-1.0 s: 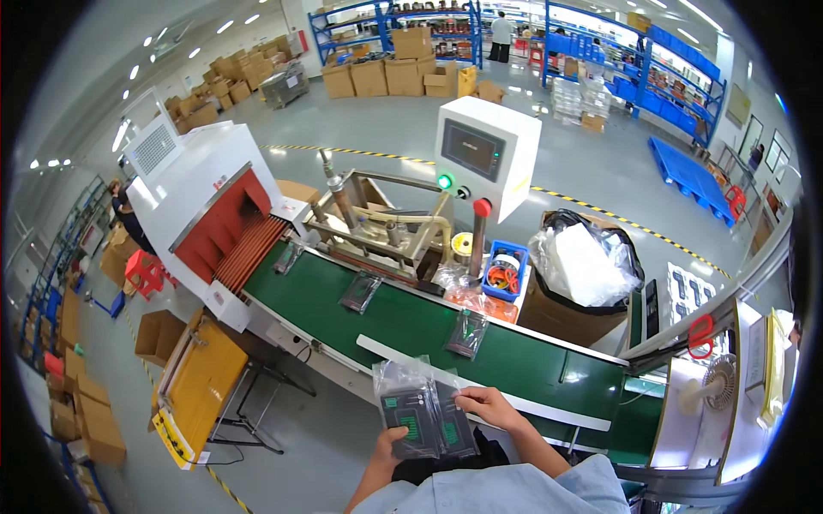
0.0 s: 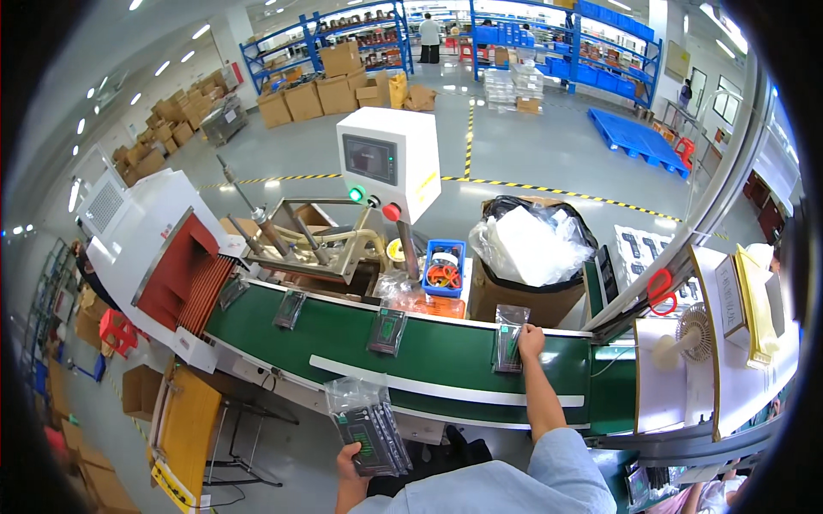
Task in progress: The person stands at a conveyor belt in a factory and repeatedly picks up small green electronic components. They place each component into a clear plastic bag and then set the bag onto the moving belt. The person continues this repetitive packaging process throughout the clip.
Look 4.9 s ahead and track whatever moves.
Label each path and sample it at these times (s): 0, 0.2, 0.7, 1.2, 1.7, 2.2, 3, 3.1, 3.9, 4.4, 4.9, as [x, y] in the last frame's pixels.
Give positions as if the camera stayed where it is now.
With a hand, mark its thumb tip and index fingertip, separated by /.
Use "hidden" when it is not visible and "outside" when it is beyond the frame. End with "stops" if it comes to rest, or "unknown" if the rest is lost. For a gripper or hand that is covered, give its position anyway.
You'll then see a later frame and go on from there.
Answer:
bagged black and green component: [511, 341] [494, 338] [402, 335] stops
bagged black and green component: hidden hidden hidden [359, 475] [538, 355] [533, 343] [422, 332] stops
bagged black and green component: hidden hidden hidden hidden hidden hidden hidden hidden [469, 411] [542, 346] [432, 344]
stack of bagged components: [368, 428] [371, 425] [394, 421] [381, 415] [349, 412] [374, 423] [407, 428] [407, 428] [370, 400] [378, 418] [409, 416]
left hand: [355, 444]/[371, 427] [362, 442]/[375, 427] [390, 439]/[401, 425] [379, 428]/[390, 411] [340, 429]/[362, 406] [367, 436]/[386, 419] [406, 450]/[413, 434] [405, 448]/[411, 432] [367, 416]/[378, 391] [374, 432]/[390, 411] [413, 436]/[425, 414]
right hand: [525, 326]/[525, 329] [501, 326]/[502, 325] [421, 400]/[417, 401] [421, 408]/[422, 411] [552, 331]/[549, 335] [546, 328]/[548, 328] [440, 387]/[434, 388] [440, 388]/[434, 385] [490, 385]/[485, 386] [555, 330]/[554, 332] [507, 345]/[507, 342]

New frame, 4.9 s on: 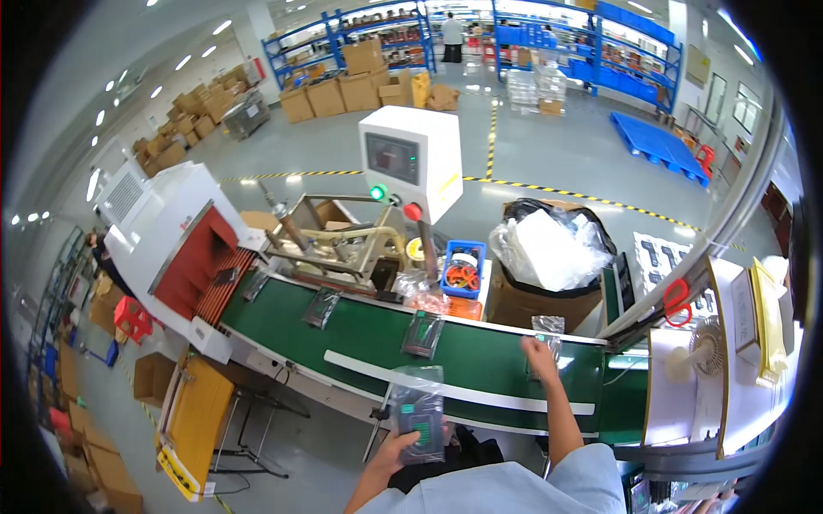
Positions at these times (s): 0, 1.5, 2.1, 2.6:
stack of bagged components: [418, 416] [336, 478] [492, 417] [544, 350]
left hand: [420, 436]/[433, 415] [342, 496]/[349, 482] [410, 483]/[416, 470] [439, 464]/[442, 457]
right hand: [519, 349]/[520, 347] [344, 478]/[346, 477] [517, 400]/[515, 395] [560, 333]/[560, 334]

